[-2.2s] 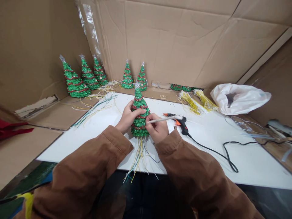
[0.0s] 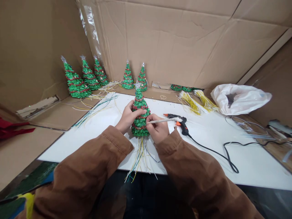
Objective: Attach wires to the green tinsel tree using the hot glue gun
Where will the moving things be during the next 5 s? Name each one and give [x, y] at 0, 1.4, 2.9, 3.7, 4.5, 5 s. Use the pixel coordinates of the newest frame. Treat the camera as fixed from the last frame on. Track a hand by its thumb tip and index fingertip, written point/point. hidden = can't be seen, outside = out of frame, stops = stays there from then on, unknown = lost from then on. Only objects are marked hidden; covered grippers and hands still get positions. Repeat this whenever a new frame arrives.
translucent glue stick: [164, 120] [164, 123] [159, 112] hidden hidden hidden
left hand: [147, 111]/[143, 104] [146, 110]/[143, 104] [141, 109]/[141, 105] [137, 103]/[139, 101] [132, 107]/[138, 102] [141, 103]/[141, 102]
right hand: [147, 125]/[147, 126] [147, 125]/[146, 125] [153, 115]/[159, 124] [138, 130]/[149, 111] [137, 133]/[144, 112] [139, 130]/[150, 111]

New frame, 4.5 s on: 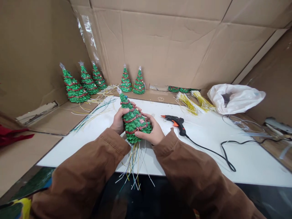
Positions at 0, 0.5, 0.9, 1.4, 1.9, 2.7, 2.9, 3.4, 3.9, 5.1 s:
green tinsel tree with trailing wires: [133, 120] [138, 116] [134, 119] [136, 118] [139, 118] stops
yellow and white wire: hidden hidden hidden hidden hidden hidden [105, 103] [166, 139] [169, 127] [177, 122]
left hand: [129, 110]/[135, 105] [138, 106]/[139, 104] [126, 99]/[134, 106] [134, 102]/[136, 103] [110, 111]/[110, 109] [114, 104]/[114, 105] [109, 99]/[112, 101] [146, 128]/[143, 126] [142, 120]/[143, 119] [136, 109]/[142, 105]
right hand: [135, 135]/[142, 115] [137, 132]/[147, 113] [133, 138]/[144, 111] [135, 136]/[145, 114] [135, 136]/[146, 116] [136, 131]/[148, 113] [145, 126]/[149, 114] [149, 127]/[143, 121] [151, 121]/[149, 119] [153, 118]/[151, 121]

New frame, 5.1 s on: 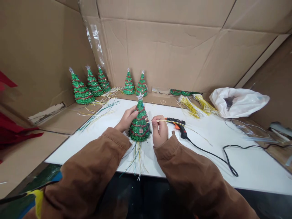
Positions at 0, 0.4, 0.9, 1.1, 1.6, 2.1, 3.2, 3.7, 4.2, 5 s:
yellow and white wire: [177, 124] [173, 123] [175, 127] [175, 129] [174, 145] [175, 133] [155, 117] [152, 144] [153, 146] hidden
left hand: [138, 111]/[144, 107] [136, 104]/[143, 113] [135, 103]/[141, 111] [135, 103]/[141, 111] [135, 102]/[142, 111] [135, 103]/[141, 110] [132, 106]/[138, 110] [131, 108]/[136, 111] [132, 108]/[139, 112] [131, 107]/[136, 112]
right hand: [155, 120]/[152, 123] [151, 121]/[149, 124] [148, 126]/[145, 129] [148, 126]/[144, 130] [144, 129]/[142, 131] [144, 128]/[142, 129] [143, 126]/[145, 114] [140, 127]/[137, 126] [139, 126]/[143, 136] unknown

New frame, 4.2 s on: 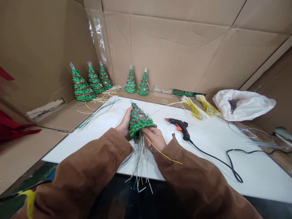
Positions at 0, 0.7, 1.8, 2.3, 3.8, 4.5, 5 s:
yellow and white wire: [155, 147] hidden [156, 120] [155, 123] [149, 126] [150, 126] [151, 157]
left hand: [134, 107]/[141, 111] [132, 106]/[138, 111] [136, 106]/[143, 112] [138, 107]/[146, 113] [139, 107]/[146, 115] [139, 108]/[147, 115] [137, 108]/[143, 114]

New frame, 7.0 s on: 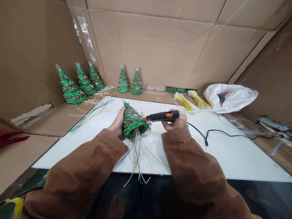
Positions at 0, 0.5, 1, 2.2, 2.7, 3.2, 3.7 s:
right hand: [164, 119]/[167, 118] [165, 118]/[167, 117] [165, 118]/[166, 117] [165, 117]/[166, 119] [165, 116]/[167, 114] [162, 121]/[167, 120] [140, 130]/[145, 136]

